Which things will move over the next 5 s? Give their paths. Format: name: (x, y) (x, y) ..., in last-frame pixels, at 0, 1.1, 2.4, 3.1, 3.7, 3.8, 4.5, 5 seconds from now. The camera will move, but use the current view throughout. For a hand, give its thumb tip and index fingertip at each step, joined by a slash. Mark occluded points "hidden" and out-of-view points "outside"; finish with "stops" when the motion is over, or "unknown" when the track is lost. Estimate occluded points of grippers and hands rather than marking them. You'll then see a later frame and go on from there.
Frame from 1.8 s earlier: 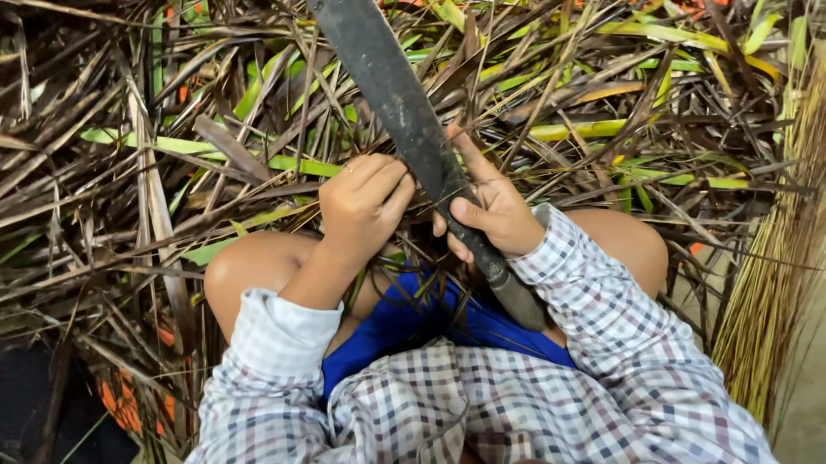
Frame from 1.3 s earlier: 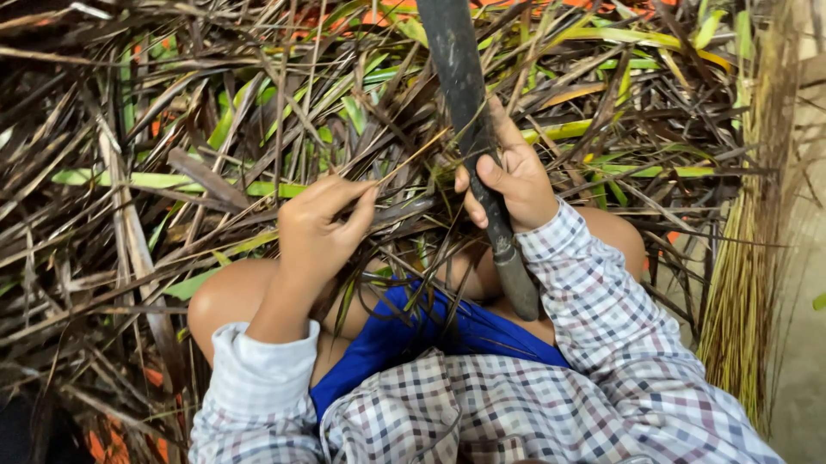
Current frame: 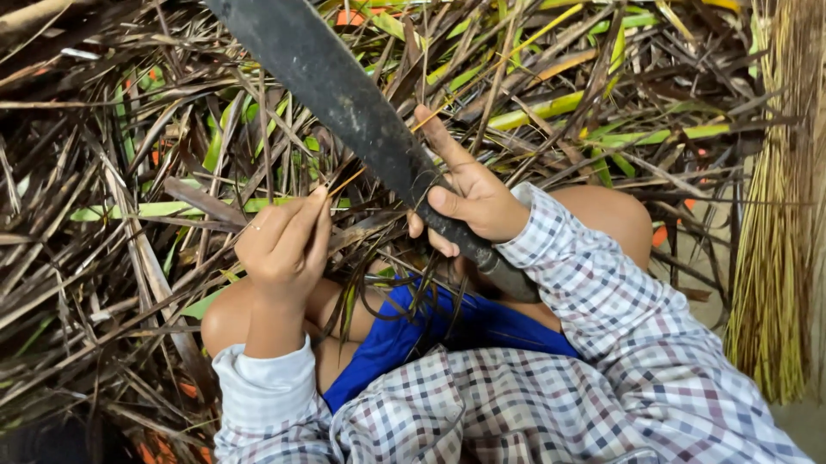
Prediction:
machete with dark blade: (381, 135) (514, 82) (429, 154) (429, 154) (429, 154) (429, 154) (429, 154) (416, 153)
thin yellow palm leaf rib: (449, 103) (405, 100) (463, 124) (739, 111) (820, 193) hidden hidden hidden
left hand: (327, 194)/(322, 194) (232, 205)/(234, 202) (355, 179)/(364, 170) (309, 143)/(315, 138) (272, 150)/(276, 174) (270, 147)/(278, 159) (430, 180)/(418, 168) (418, 175)/(417, 163)
right hand: (432, 196)/(421, 112) (518, 103)/(546, 29) (477, 131)/(484, 128) (724, 130)/(712, 116) outside/(822, 280) (821, 273)/outside (453, 78)/(454, 91) (461, 85)/(444, 100)

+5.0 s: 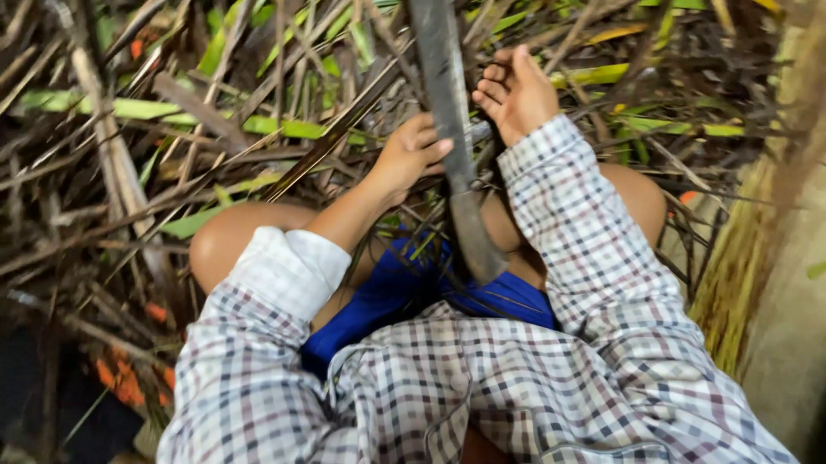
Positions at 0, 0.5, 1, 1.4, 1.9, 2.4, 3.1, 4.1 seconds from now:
machete with dark blade: (449, 116) (441, 91) (553, 54) (529, 55) (415, 94) (593, 54) (567, 48) (589, 28)
long dark brown palm leaf with green midrib: (346, 119) (346, 119) (412, 48) (390, 30) (459, 35) (496, 44) (515, 33) (283, 84)
left hand: (450, 140)/(448, 127) (445, 143)/(442, 117) (363, 116)/(352, 88) (356, 90)/(360, 93) (389, 105)/(391, 88) (374, 117)/(373, 119) (378, 123)/(375, 135) (159, 33)/(183, 1)
right hand: (521, 48)/(498, 62) (449, 103)/(431, 85) (573, 38)/(540, 20) (542, 52)/(510, 32) (425, 99)/(397, 89) (629, 19)/outside (590, 28)/(567, 21) (599, 30)/(578, 10)

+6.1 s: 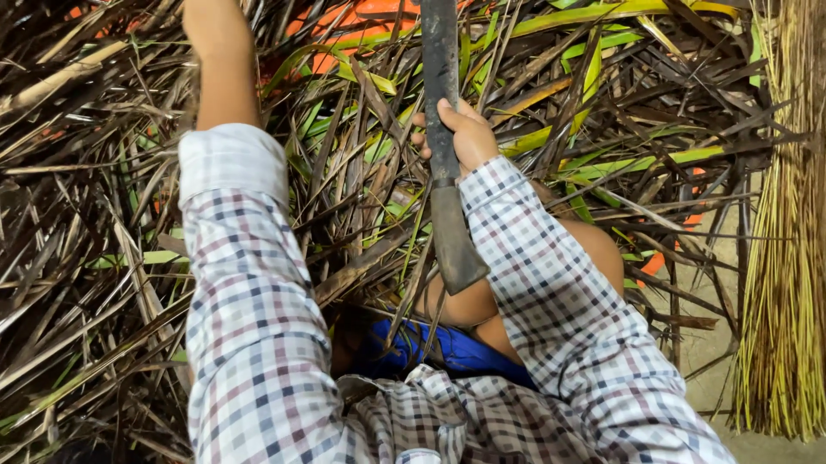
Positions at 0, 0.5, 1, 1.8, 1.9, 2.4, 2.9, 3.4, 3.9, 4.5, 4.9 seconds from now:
machete with dark blade: (441, 84) (439, 91) (447, 86) (305, 155) (277, 173) (415, 109) (314, 151) (366, 159) (341, 199) (318, 202) (338, 197)
long dry brown palm leaf: hidden hidden (252, 32) (253, 245) (237, 270) (109, 72) (311, 68) (404, 80) (401, 119) (389, 125) (392, 130)
right hand: (441, 103)/(433, 96) (440, 110)/(429, 105) (445, 99)/(434, 87) (330, 208)/(314, 195) (319, 230)/(302, 218) (413, 150)/(393, 105) (330, 195)/(323, 170) (382, 191)/(368, 169) (375, 239)/(367, 185) (379, 248)/(355, 197) (383, 237)/(365, 181)

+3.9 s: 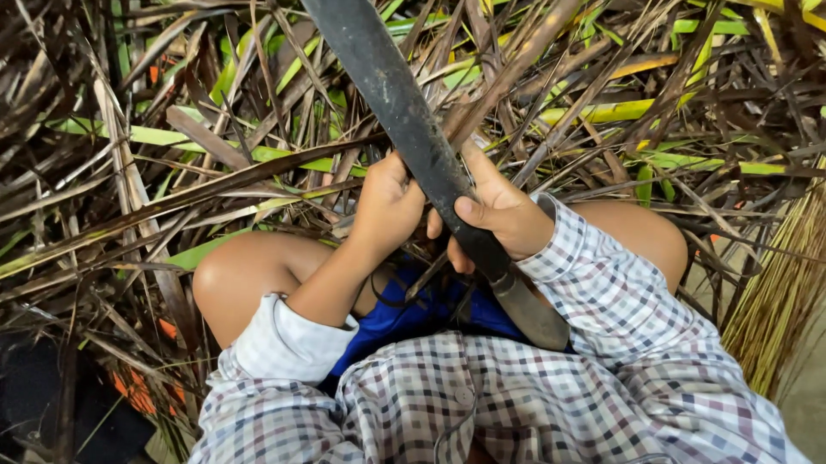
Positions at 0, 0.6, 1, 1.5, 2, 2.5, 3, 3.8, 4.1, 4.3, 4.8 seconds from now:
machete with dark blade: (419, 142) (392, 139) (419, 139) (411, 150) (482, 119) (539, 106) (598, 89) (636, 75) (648, 72) (656, 71) (676, 77)
long dry brown palm leaf: (516, 64) (476, 68) (501, 75) (482, 76) (514, 61) (530, 81) (536, 93) (540, 54) (531, 51) (510, 37) (467, 16)
left hand: (424, 159)/(442, 151) (421, 179)/(441, 176) (434, 173)/(432, 133) (427, 157)/(429, 145) (431, 163)/(425, 164) (430, 165)/(424, 171) (380, 158)/(377, 158) (300, 124)/(303, 116) (258, 117)/(257, 109) (227, 110)/(223, 107) (188, 112)/(184, 103)
right hand: (456, 199)/(448, 132) (454, 210)/(436, 144) (461, 199)/(454, 127) (449, 202)/(442, 131) (494, 158)/(491, 82) (545, 118)/(559, 44) (604, 88)/(627, 22) (647, 75)/(685, 13) (655, 71)/(687, 12) (662, 69)/(690, 13) (691, 62)/(721, 14)

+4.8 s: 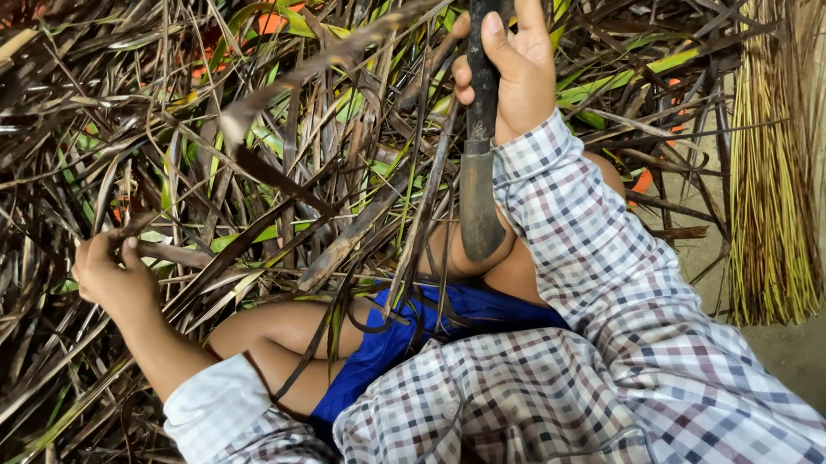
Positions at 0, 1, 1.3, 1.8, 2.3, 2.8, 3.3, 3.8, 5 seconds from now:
machete with dark blade: (488, 39) (484, 39) (344, 91) (313, 160) (303, 170) (298, 194) (303, 188) (310, 183) (314, 190)
long dry brown palm leaf: (336, 54) (285, 90) (260, 107) (336, 98) (366, 85) (350, 106) (361, 108) (365, 105) (351, 122)
left hand: (130, 241)/(124, 236) (63, 226)/(37, 229) (273, 150)/(271, 148) (291, 185)/(309, 152) (295, 189)/(307, 180) (321, 186)/(315, 156) (324, 191)/(326, 193) (315, 201)/(318, 188) (312, 195)/(312, 169)
right hand: (485, 23)/outside (495, 18)/outside (358, 163)/(354, 80) (349, 198)/(329, 107) (346, 218)/(318, 131) (333, 234)/(323, 145) (344, 227)/(328, 151) (349, 219)/(333, 148) (351, 229)/(331, 152)

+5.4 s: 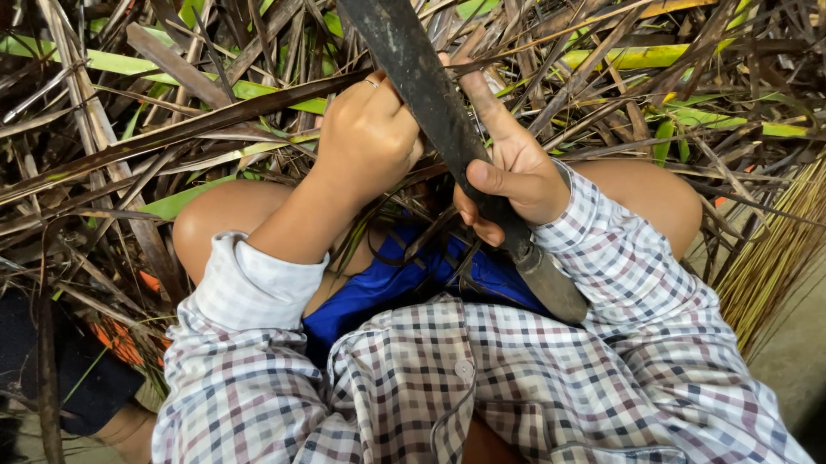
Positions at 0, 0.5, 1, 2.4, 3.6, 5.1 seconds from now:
machete with dark blade: (439, 110) (452, 111) (437, 116) (599, 95) (617, 110) (503, 98)
long dry brown palm leaf: (523, 48) (532, 50) (502, 45) (538, 60) (518, 87) (598, 83)
left hand: (409, 101)/(431, 79) (405, 98)/(411, 109) (438, 97)/(436, 114) (438, 115)/(445, 96) (437, 135)/(441, 152) (444, 140)/(447, 124)
right hand: (471, 173)/(468, 75) (478, 171)/(461, 83) (474, 180)/(456, 85) (601, 103)/(617, 17) (613, 119)/(649, 42) (522, 207)/(551, 92)

